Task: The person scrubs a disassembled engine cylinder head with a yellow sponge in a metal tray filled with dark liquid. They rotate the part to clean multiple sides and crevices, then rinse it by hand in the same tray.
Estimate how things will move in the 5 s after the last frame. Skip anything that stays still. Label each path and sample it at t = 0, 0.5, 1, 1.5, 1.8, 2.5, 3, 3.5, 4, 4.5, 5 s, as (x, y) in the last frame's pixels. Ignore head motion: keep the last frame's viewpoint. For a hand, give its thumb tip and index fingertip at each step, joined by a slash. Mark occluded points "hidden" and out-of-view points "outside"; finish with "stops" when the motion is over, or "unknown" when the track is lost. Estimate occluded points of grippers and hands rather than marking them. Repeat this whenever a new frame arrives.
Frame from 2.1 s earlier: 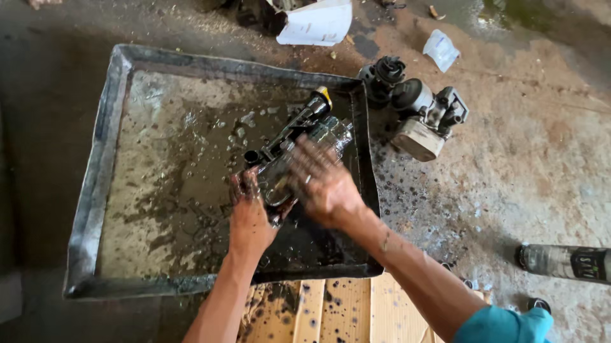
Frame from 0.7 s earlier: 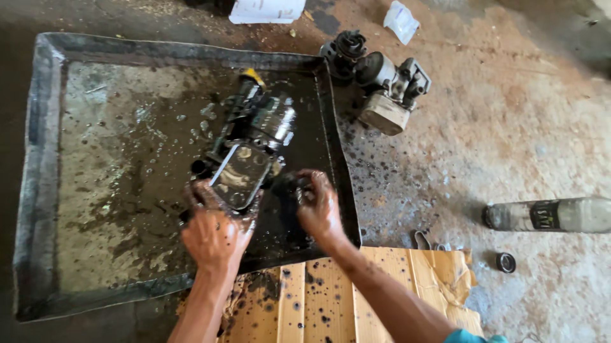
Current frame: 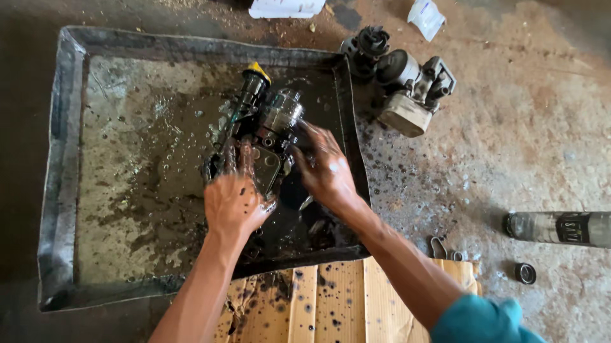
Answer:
black engine housing with yellow cap: (260, 138) (254, 138) (252, 135) (251, 137) (255, 139) (253, 139) (256, 138) (259, 140) (259, 139) (248, 139) (242, 146)
dark oil-soaked scrubbing sponge: (305, 152) (276, 134) (281, 119) (285, 116) (285, 107) (305, 155) (318, 132) (294, 118) (306, 171) (268, 131) (252, 129)
left hand: (251, 187)/(245, 175) (258, 191)/(240, 155) (269, 191)/(243, 162) (276, 189)/(241, 163) (274, 195)/(237, 147) (257, 185)/(245, 173) (262, 202)/(248, 183) (270, 198)/(259, 145) (266, 186)/(236, 156) (270, 192)/(240, 154) (265, 190)/(229, 148)
right hand: (301, 156)/(304, 130) (277, 150)/(265, 128) (275, 138)/(268, 116) (282, 130)/(278, 107) (275, 112)/(271, 93) (306, 155)/(305, 137) (315, 135)/(325, 113) (285, 133)/(300, 125) (306, 178)/(304, 159) (281, 160)/(253, 145) (275, 143)/(241, 140)

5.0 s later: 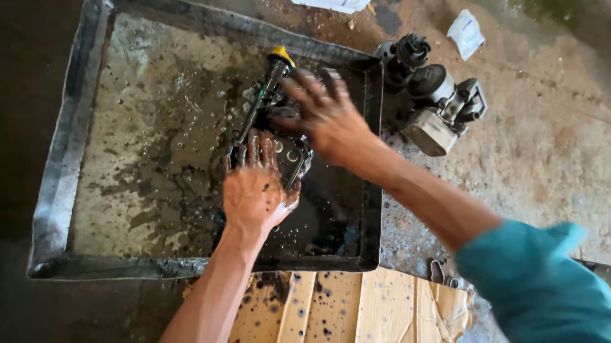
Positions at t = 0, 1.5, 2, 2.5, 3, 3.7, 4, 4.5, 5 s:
black engine housing with yellow cap: (277, 126) (285, 121) (292, 118) (288, 113) (299, 120) (294, 122) (285, 120) (279, 121) (274, 117)
dark oil-soaked scrubbing sponge: (291, 110) (323, 179) (325, 163) (337, 163) (322, 177) (340, 166) (339, 168) (299, 178) (295, 154)
left hand: (292, 175)/(264, 125) (294, 156)/(283, 124) (295, 153)/(289, 122) (293, 151)/(283, 122) (302, 138)/(294, 126) (286, 132)/(275, 126) (307, 200)/(281, 119) (275, 180)/(267, 128) (273, 185)/(265, 134)
right hand: (312, 129)/(277, 119) (330, 192)/(331, 173) (317, 173)/(316, 150) (336, 177)/(337, 159) (335, 183)/(329, 160) (338, 178)/(338, 161) (340, 179)/(333, 161) (287, 191)/(280, 166) (281, 178)/(280, 145)

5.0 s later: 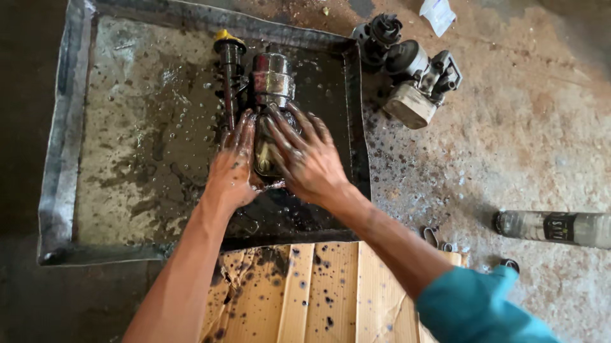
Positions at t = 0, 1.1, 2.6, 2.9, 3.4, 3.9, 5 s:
black engine housing with yellow cap: (261, 107) (266, 108) (269, 112) (300, 121) (317, 124) (311, 119) (311, 130)
dark oil-soaked scrubbing sponge: (282, 138) (291, 158) (325, 164) (309, 136) (331, 165) (324, 163) (328, 171)
left hand: (265, 173)/(252, 123) (268, 175)/(256, 120) (283, 138)/(257, 136) (313, 168)/(268, 125) (287, 189)/(287, 137) (303, 186)/(283, 139) (317, 165)/(268, 133)
right hand: (270, 162)/(267, 132) (286, 179)/(276, 148) (329, 161)/(330, 146) (307, 136)/(306, 122) (328, 172)/(328, 160) (318, 170)/(323, 163) (325, 184)/(329, 158)

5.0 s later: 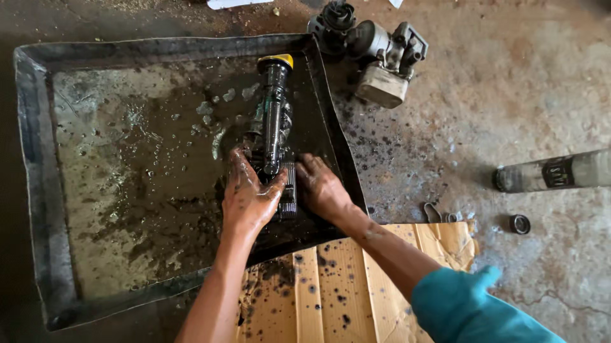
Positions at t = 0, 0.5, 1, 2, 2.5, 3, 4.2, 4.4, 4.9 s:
black engine housing with yellow cap: (272, 138) (267, 137) (263, 132) (267, 146) (262, 150) (252, 147) (237, 149) stops
dark oil-soaked scrubbing sponge: (304, 173) (279, 106) (307, 155) (302, 141) (307, 150) (311, 159) (262, 139) (257, 131) (264, 127)
left hand: (285, 173)/(231, 151) (282, 175)/(225, 149) (274, 176)/(229, 142) (265, 148)/(244, 124) (254, 156)/(230, 138) (242, 138)/(218, 118) (230, 125)/(200, 112) (217, 128)/(199, 100) (220, 127)/(192, 104)
right hand: (304, 187)/(301, 161) (262, 120)/(256, 99) (316, 173)/(312, 146) (304, 146)/(308, 123) (305, 145)/(296, 143) (303, 169)/(311, 149) (243, 165)/(237, 146) (245, 162)/(246, 151) (259, 162)/(252, 145)

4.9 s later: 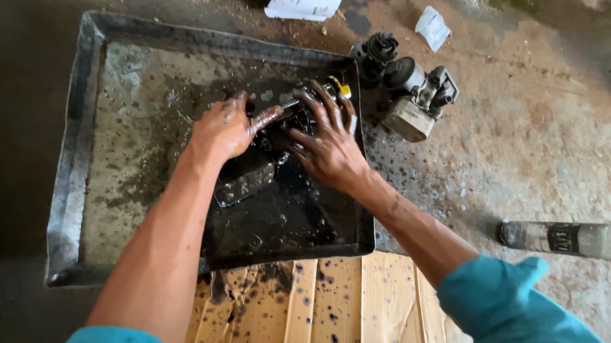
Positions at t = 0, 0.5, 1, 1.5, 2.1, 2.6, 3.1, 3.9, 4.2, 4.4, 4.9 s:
black engine housing with yellow cap: (274, 140) (269, 139) (273, 140) (270, 137) (272, 134) (267, 137) (269, 138) (263, 121) (278, 132) (265, 136) (263, 131)
dark oil-soaked scrubbing sponge: (304, 124) (300, 133) (302, 130) (319, 156) (310, 173) (298, 140) (292, 126) (314, 142) (312, 143) (300, 127) (303, 176)
left hand: (260, 117)/(238, 90) (243, 116)/(235, 87) (248, 116)/(237, 90) (255, 109)/(231, 92) (239, 117)/(229, 92) (245, 107)/(231, 94) (241, 113)/(235, 94) (234, 105)/(226, 85) (249, 119)/(241, 89) (249, 118)/(230, 96) (255, 102)/(227, 104)
right hand: (292, 156)/(288, 139) (290, 156)/(282, 139) (295, 164)/(272, 134) (321, 176)/(315, 163) (321, 179)/(316, 159) (292, 171)/(273, 142) (284, 158)/(277, 140) (306, 150)/(304, 138) (295, 164)/(293, 132) (279, 148)/(279, 127) (287, 197)/(293, 163)

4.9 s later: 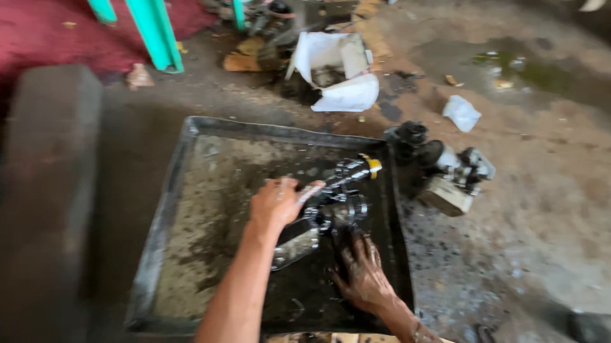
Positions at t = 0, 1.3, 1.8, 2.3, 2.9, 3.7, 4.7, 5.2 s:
black engine housing with yellow cap: (318, 210) (321, 214) (323, 210) (319, 207) (314, 195) (299, 181) (295, 188) (297, 190)
dark oil-soaked scrubbing sponge: (351, 250) (352, 210) (345, 202) (377, 253) (341, 251) (352, 201) (312, 173) (322, 175)
left hand: (313, 188)/(292, 188) (315, 192)/(300, 182) (306, 194)/(303, 183) (299, 179)/(295, 178) (305, 180)/(283, 184) (310, 191)/(282, 173) (309, 235)/(295, 191) (309, 234)/(295, 192)
right hand: (337, 269)/(342, 238) (350, 239)/(330, 217) (349, 222)/(345, 215) (383, 253)/(381, 240) (324, 266)/(335, 245) (346, 198)/(344, 188) (308, 180)/(306, 159) (320, 172)/(323, 152)

